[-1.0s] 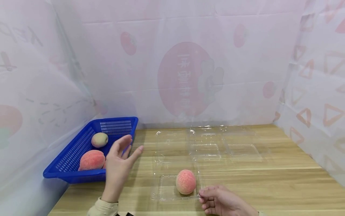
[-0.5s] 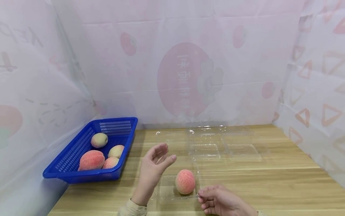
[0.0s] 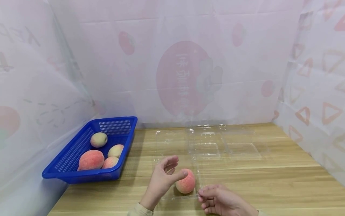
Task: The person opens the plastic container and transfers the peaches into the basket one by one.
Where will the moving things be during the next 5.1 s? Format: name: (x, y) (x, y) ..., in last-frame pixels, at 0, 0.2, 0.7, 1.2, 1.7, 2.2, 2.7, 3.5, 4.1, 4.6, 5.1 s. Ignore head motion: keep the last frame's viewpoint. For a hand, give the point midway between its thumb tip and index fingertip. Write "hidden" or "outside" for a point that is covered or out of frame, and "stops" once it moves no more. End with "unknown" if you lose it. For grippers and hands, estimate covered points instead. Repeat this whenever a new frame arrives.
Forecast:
round pink peach: (185, 181) (185, 181) (185, 181) (185, 181) (186, 181) (186, 181) (186, 181) (185, 177) (183, 171) (183, 169) (177, 162)
left hand: (177, 164) (179, 166) (181, 170) (180, 174) (181, 176) (182, 178) (182, 178) (182, 175) (180, 167) (180, 166) (172, 159)

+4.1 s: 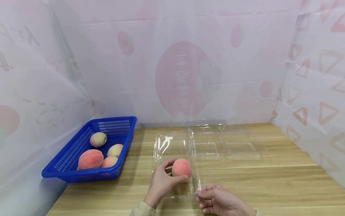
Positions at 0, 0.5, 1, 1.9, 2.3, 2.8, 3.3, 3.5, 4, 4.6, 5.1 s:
round pink peach: (182, 170) (182, 168) (176, 161) (134, 147) (112, 144) (111, 144) (114, 145) stops
left hand: (179, 166) (178, 165) (171, 159) (129, 144) (107, 141) (110, 141) (110, 141) (111, 143) (111, 145) (117, 141) (125, 141)

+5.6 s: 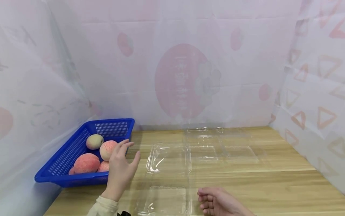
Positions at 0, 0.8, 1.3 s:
left hand: (133, 148) (142, 157) (146, 158)
right hand: (194, 192) (206, 177) (211, 164)

